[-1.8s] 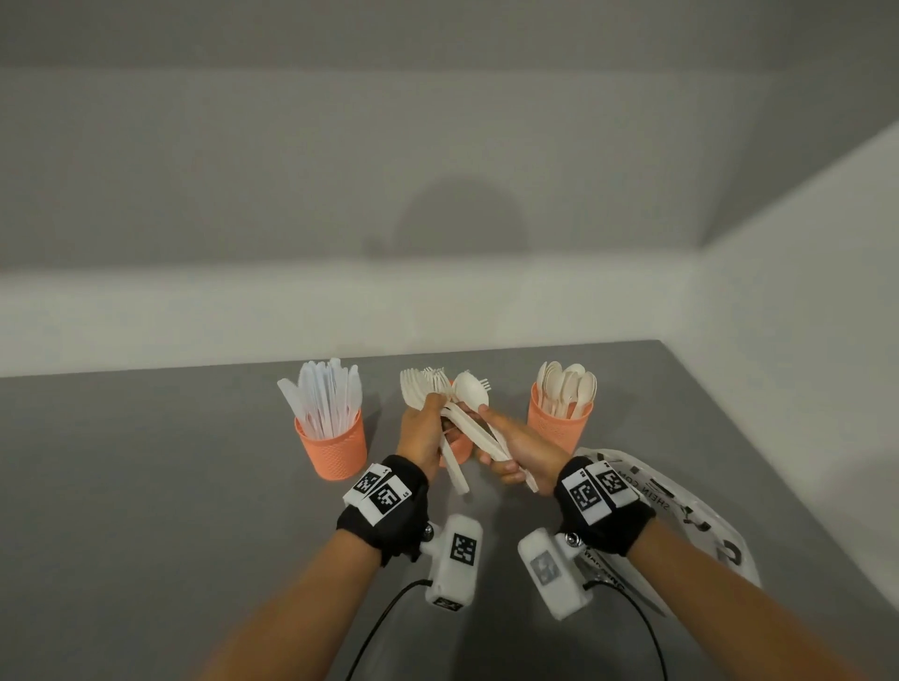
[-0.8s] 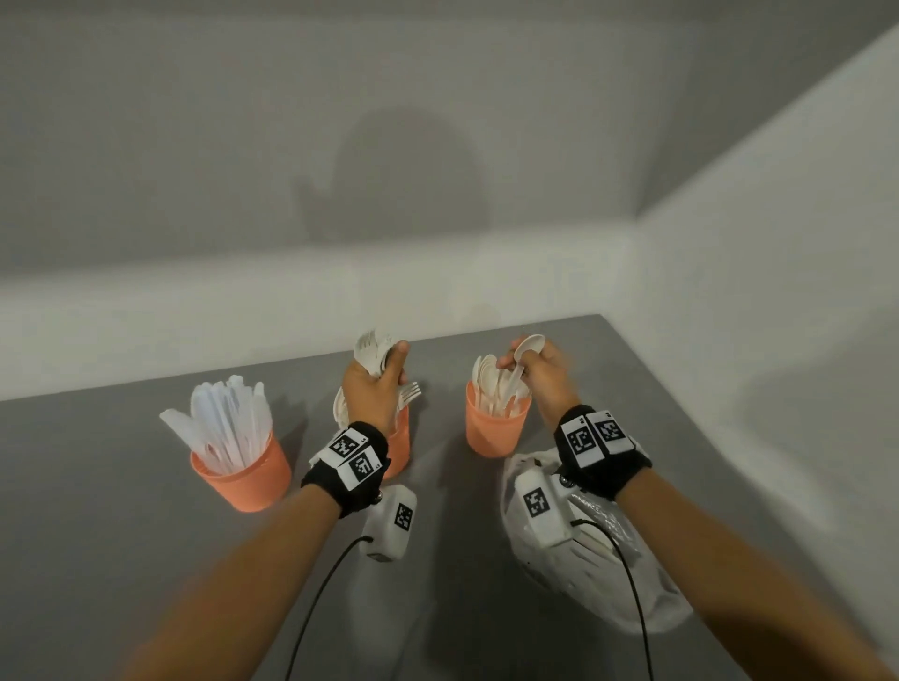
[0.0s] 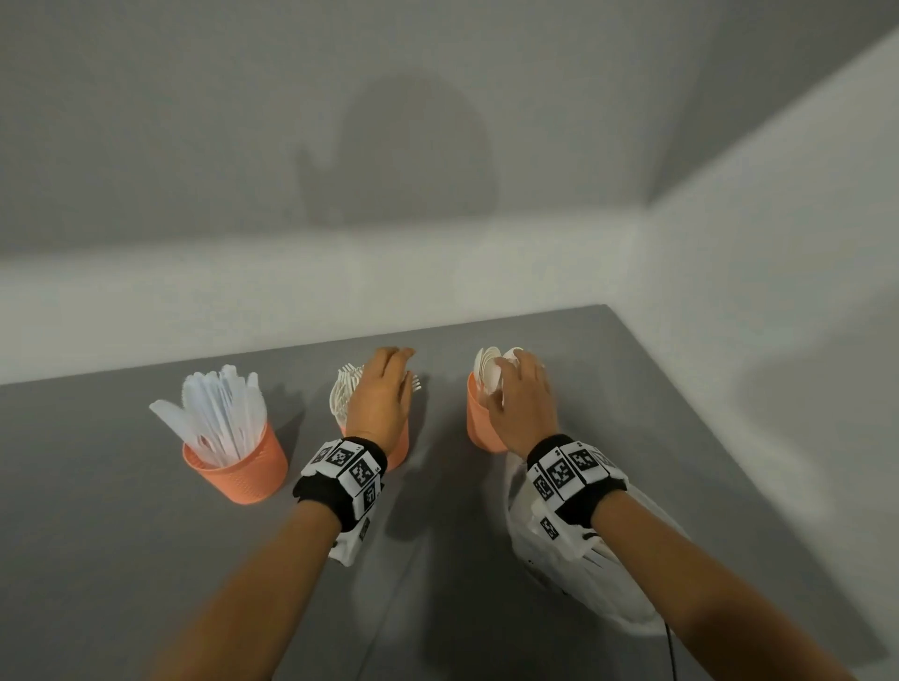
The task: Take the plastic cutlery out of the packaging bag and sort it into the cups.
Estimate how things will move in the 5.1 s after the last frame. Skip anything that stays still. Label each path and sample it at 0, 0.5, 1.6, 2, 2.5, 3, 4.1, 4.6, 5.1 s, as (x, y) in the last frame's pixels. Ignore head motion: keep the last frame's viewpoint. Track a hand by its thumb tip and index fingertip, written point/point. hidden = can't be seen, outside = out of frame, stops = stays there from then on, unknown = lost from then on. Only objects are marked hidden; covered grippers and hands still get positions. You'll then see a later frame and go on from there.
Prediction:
translucent printed packaging bag: (587, 564) (587, 564) (605, 576) (588, 586) (582, 583) (583, 593) outside stops
bunch of mixed plastic cutlery: hidden hidden hidden (547, 500) (537, 507) (553, 493) (505, 392) (379, 415) (310, 469)
left hand: (404, 376)/(407, 351) (413, 390)/(386, 357) (519, 519)/(556, 491) (509, 507)/(535, 478) (507, 503)/(528, 474) (515, 483)/(526, 450) (438, 445)/(467, 477) (367, 480)/(386, 481) (332, 445)/(336, 444)
right hand: (496, 386)/(497, 357) (477, 387)/(498, 356) (561, 553)/(553, 480) (542, 532)/(550, 490) (536, 533)/(548, 518) (553, 535)/(553, 489) (465, 379)/(480, 408) (345, 418)/(351, 439) (298, 521)/(300, 469)

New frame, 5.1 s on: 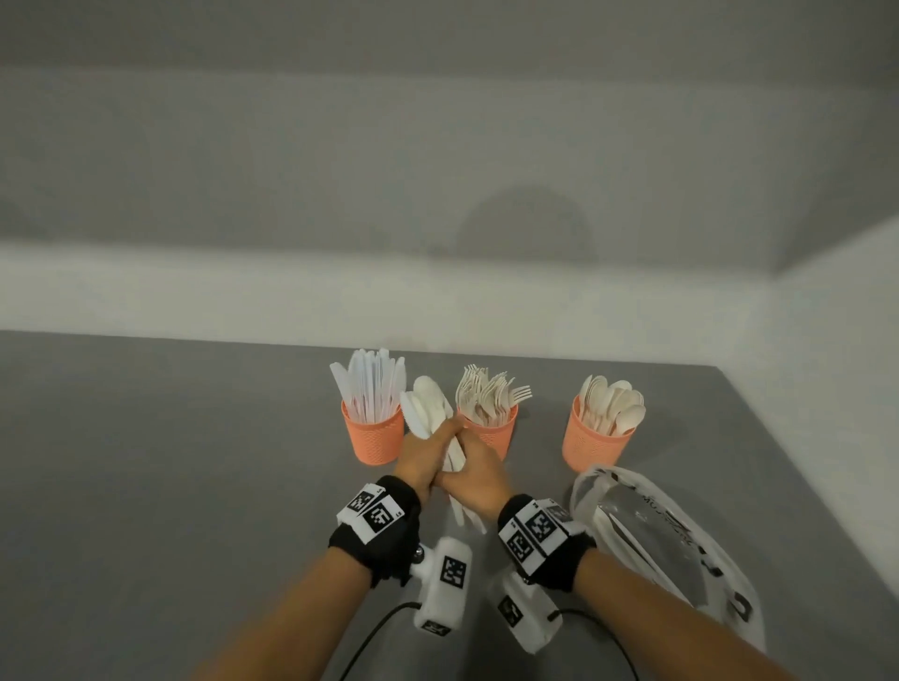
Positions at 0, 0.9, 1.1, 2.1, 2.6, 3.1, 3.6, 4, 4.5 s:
bunch of mixed plastic cutlery: (442, 435) (447, 433) (459, 432) (467, 432) (482, 429) (471, 449) (490, 447) (485, 441) (493, 440)
white plastic knife: hidden (418, 435) (368, 353) hidden hidden hidden hidden hidden hidden
bunch of white plastic forks: hidden hidden hidden hidden (455, 446) (439, 451) (436, 443) (441, 422) (447, 424)
left hand: (464, 419)/(465, 421) (395, 386)/(387, 390) (336, 308)/(323, 287) (443, 393)/(437, 379) (444, 409)/(446, 407) (476, 394)/(480, 408) (463, 388)/(465, 408) (475, 402)/(475, 418) (449, 390)/(468, 412)
right hand: (429, 472)/(433, 434) (422, 427)/(419, 446) (431, 427)/(433, 424) (453, 417)/(439, 433) (465, 425)/(451, 432) (455, 438)/(457, 468) (482, 431)/(465, 440) (472, 418)/(456, 436) (477, 417)/(456, 430)

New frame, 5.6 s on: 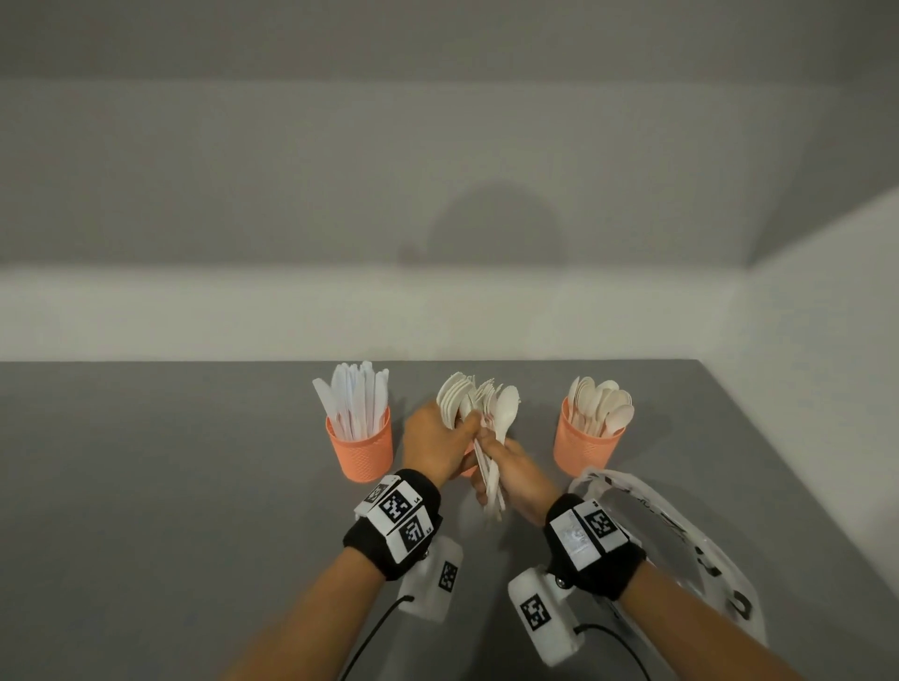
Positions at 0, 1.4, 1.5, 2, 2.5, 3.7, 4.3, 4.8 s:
translucent printed packaging bag: (671, 553) (671, 553) (671, 553) (671, 553) (671, 553) (671, 553) (683, 585) (670, 583)
bunch of mixed plastic cutlery: (494, 447) (500, 452) (503, 453) (616, 364) (609, 390) hidden hidden hidden
bunch of white plastic forks: (452, 414) (451, 413) (460, 410) (467, 381) (493, 378) hidden hidden hidden
left hand: (473, 409)/(470, 421) (479, 406)/(476, 401) (490, 401)/(484, 401) (476, 357)/(484, 355) (501, 363)/(512, 359) (515, 407)/(486, 372) (622, 481)/(621, 482) (594, 563)/(618, 504)
right hand: (476, 422)/(460, 439) (491, 423)/(477, 441) (491, 432)/(482, 433) (615, 365)/(604, 353) (599, 391)/(588, 389) (570, 410)/(590, 382) (623, 474)/(638, 500) (611, 586)/(622, 519)

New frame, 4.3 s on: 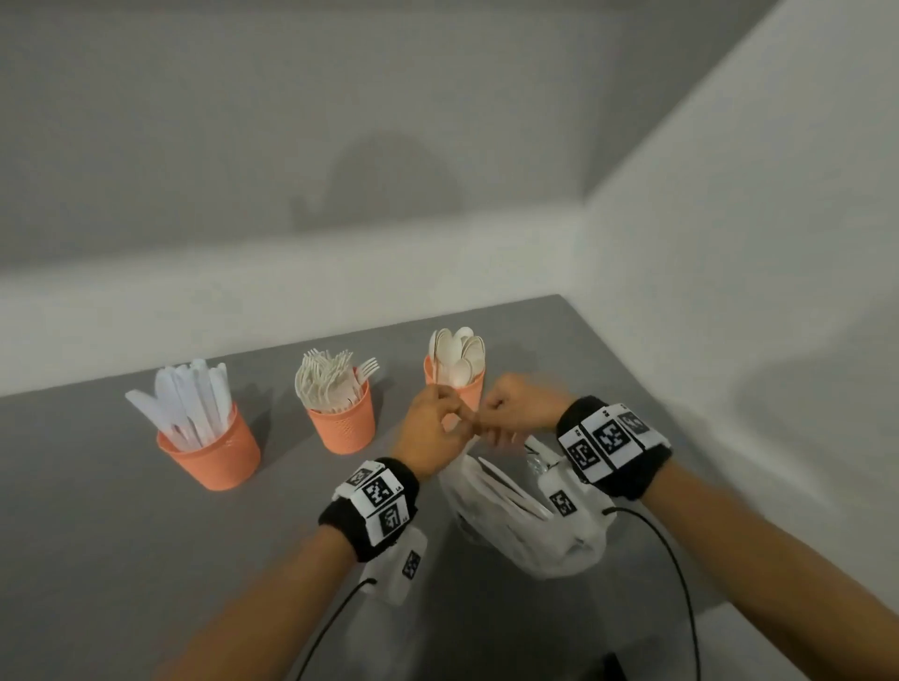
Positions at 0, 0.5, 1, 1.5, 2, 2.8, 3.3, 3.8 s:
translucent printed packaging bag: (523, 508) (527, 505) (512, 513) (508, 510) (511, 500) (570, 473) stops
bunch of mixed plastic cutlery: hidden (485, 483) (481, 490) (484, 474) (500, 479) (568, 366) (369, 402) (249, 466)
left hand: (474, 425)/(474, 426) (459, 507)/(479, 446) (449, 513)/(464, 449) (444, 486)/(446, 436) (435, 473)/(453, 426) (474, 392)/(495, 409) (348, 455)/(369, 459) (274, 447)/(280, 448)
right hand: (467, 419)/(483, 441) (483, 522)/(492, 457) (482, 504)/(495, 482) (483, 509)/(494, 467) (494, 511)/(496, 461) (534, 358)/(535, 353) (345, 410)/(343, 403) (238, 515)/(256, 471)

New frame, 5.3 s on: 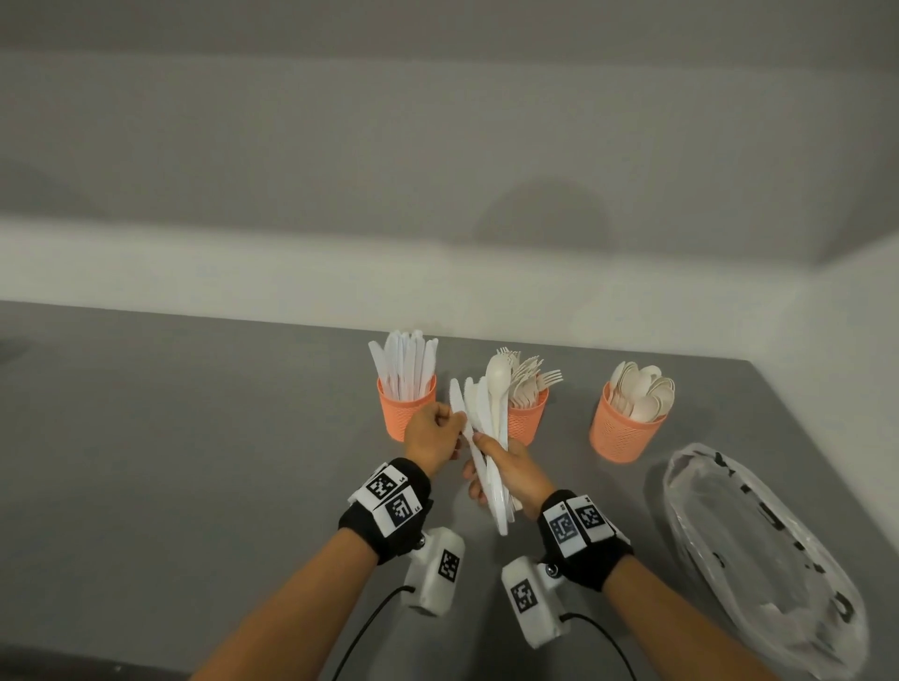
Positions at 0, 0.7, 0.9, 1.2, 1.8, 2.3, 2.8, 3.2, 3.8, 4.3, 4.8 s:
bunch of mixed plastic cutlery: (492, 435) (490, 425) (490, 423) (492, 414) (490, 399) (489, 398) (485, 397) (487, 400) (504, 395) (507, 394) (496, 391)
few white plastic knives: (466, 428) (427, 400) (425, 405) (437, 428) (360, 295) (408, 360) hidden hidden hidden hidden hidden
few white plastic knives: hidden hidden hidden hidden hidden hidden hidden (473, 436) (472, 382) (472, 362) (372, 290)
left hand: (457, 411)/(457, 418) (453, 379)/(457, 384) (441, 383)/(443, 395) (460, 389)/(463, 410) (377, 276)/(383, 302) (410, 342)/(415, 350) (475, 385)/(467, 402) (459, 394)/(462, 403) (505, 380)/(479, 374) (478, 346)/(478, 353) (377, 265)/(396, 286)
right hand: (472, 432)/(461, 448) (472, 416)/(453, 428) (470, 412)/(463, 423) (469, 405)/(460, 406) (464, 394)/(467, 401) (476, 380)/(460, 396) (467, 394)/(465, 406) (474, 404)/(462, 407) (491, 405)/(502, 388) (498, 406)/(504, 389) (483, 388)/(476, 397)

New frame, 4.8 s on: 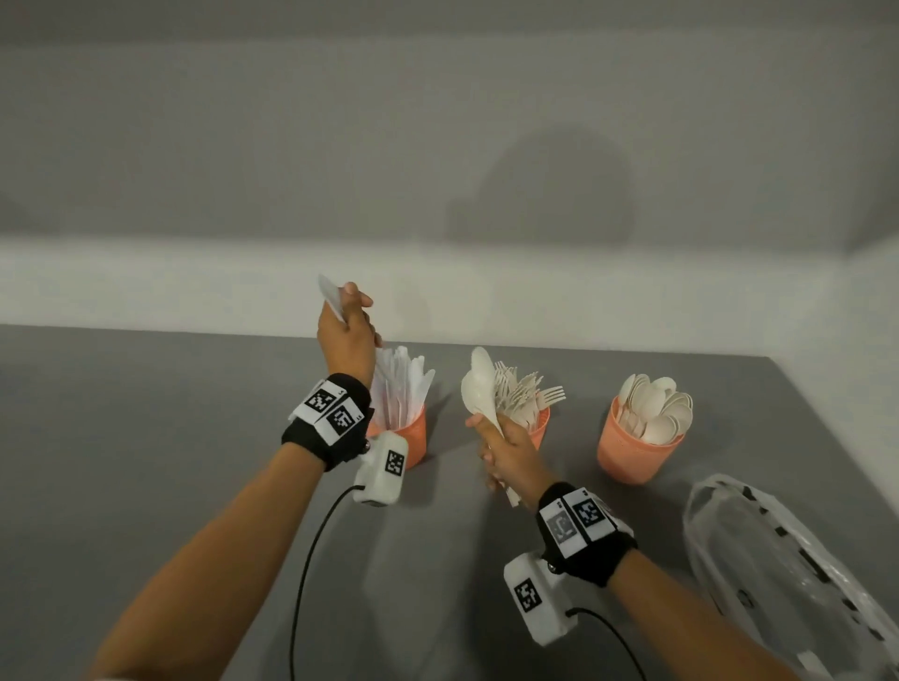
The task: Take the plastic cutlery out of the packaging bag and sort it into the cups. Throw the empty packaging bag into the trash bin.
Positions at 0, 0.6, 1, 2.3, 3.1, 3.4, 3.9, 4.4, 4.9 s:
translucent printed packaging bag: (787, 584) (787, 584) (787, 584) (787, 584) (787, 584) (787, 584) (761, 570) (761, 564) (768, 575)
bunch of mixed plastic cutlery: (490, 418) (492, 427) (493, 432) (525, 467) (606, 476) (615, 430) (653, 385) hidden hidden
few white plastic knives: (341, 312) (389, 375) hidden hidden hidden hidden hidden hidden hidden
left hand: (345, 283)/(369, 306) (415, 377)/(412, 381) (483, 389)/(484, 399) (501, 406)/(500, 392) (594, 439)/(586, 435) (586, 391)/(593, 370) (652, 347)/(661, 334) (664, 402)/(657, 369) (719, 434)/(675, 381)
right hand: (475, 415)/(468, 425) (480, 408)/(462, 426) (477, 403)/(468, 426) (514, 440)/(485, 469) (584, 485)/(586, 485) (641, 486)/(662, 451) (724, 602)/(811, 502) (771, 574)/(796, 531) (757, 606)/(823, 524)

